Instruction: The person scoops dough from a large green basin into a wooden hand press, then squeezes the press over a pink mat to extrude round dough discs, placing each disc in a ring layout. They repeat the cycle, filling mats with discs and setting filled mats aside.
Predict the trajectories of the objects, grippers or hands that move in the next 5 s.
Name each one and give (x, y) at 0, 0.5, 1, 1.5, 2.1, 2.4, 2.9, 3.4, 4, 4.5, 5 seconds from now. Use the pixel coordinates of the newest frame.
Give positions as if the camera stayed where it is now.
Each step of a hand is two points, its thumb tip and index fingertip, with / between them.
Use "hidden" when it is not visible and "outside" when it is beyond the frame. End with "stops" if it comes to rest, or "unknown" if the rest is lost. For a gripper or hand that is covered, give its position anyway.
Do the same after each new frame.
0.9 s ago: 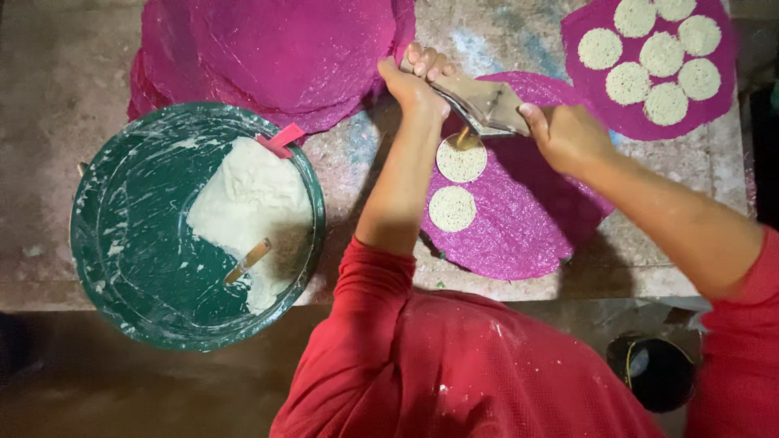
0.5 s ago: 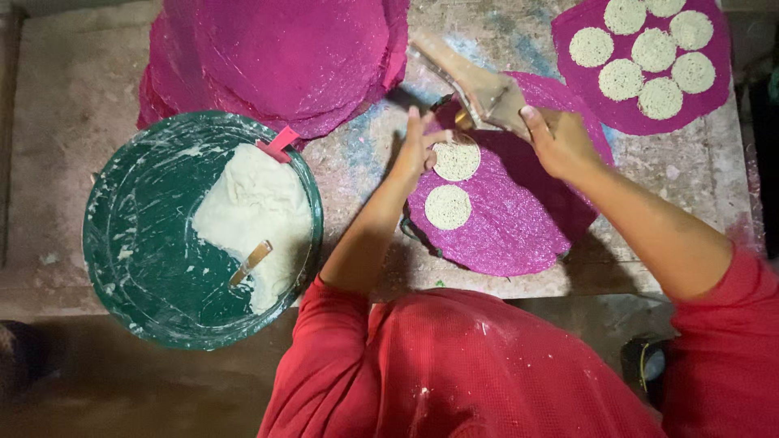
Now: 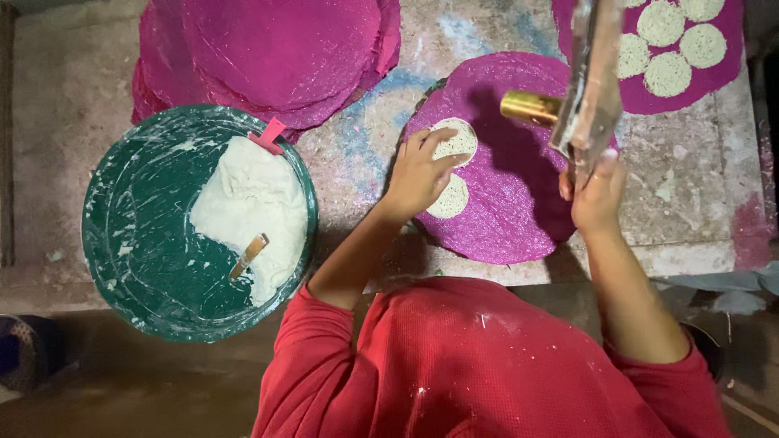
wooden hand press with brass cylinder: (577, 109) (631, 138) (643, 146) (651, 149) (663, 135) (449, 301) (310, 359) (201, 281) (102, 259) (96, 274) (100, 278)
thin white ring mold: (453, 142) (453, 141) (450, 142) (451, 141) (472, 95) (483, 71) stops
flat wooden dough spatula: (250, 255) (250, 255) (250, 255) (250, 255) (250, 255) (250, 255) (250, 255) (250, 255) (250, 255) (226, 248) (236, 214)
left hand: (445, 172)/(466, 158) (459, 168)/(460, 164) (433, 164)/(454, 147) (463, 168)/(438, 116) (556, 167)/(574, 48) (462, 350)/(496, 289) (293, 332)/(309, 309) (208, 304)/(236, 285) (133, 240)/(84, 231) (124, 253)/(49, 254) (125, 254)/(48, 260)
right hand: (616, 154)/(571, 169) (655, 194)/(602, 185) (659, 204)/(606, 183) (667, 201)/(616, 181) (641, 213)/(613, 214) (545, 308)/(567, 264) (348, 355)/(371, 321) (222, 171)/(205, 175) (106, 241)/(82, 226) (235, 240)/(221, 223) (255, 206)/(236, 205)

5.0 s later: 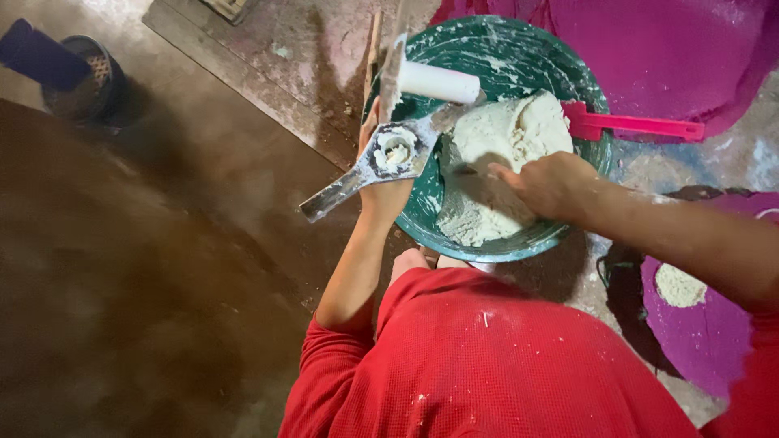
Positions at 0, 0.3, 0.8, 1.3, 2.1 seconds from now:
wooden hand press with brass cylinder: (394, 146) (398, 147) (449, 176) (466, 166) (451, 148)
flat wooden dough spatula: (484, 172) (501, 222) (555, 185) (534, 192) (521, 167)
left hand: (426, 143)/(384, 100) (425, 145)/(388, 104) (474, 183)/(470, 132) (492, 192)/(486, 159) (480, 162)/(470, 117)
right hand: (529, 186)/(501, 168) (548, 239)/(502, 216) (609, 198)/(583, 189) (623, 213)/(609, 202) (630, 191)/(616, 180)

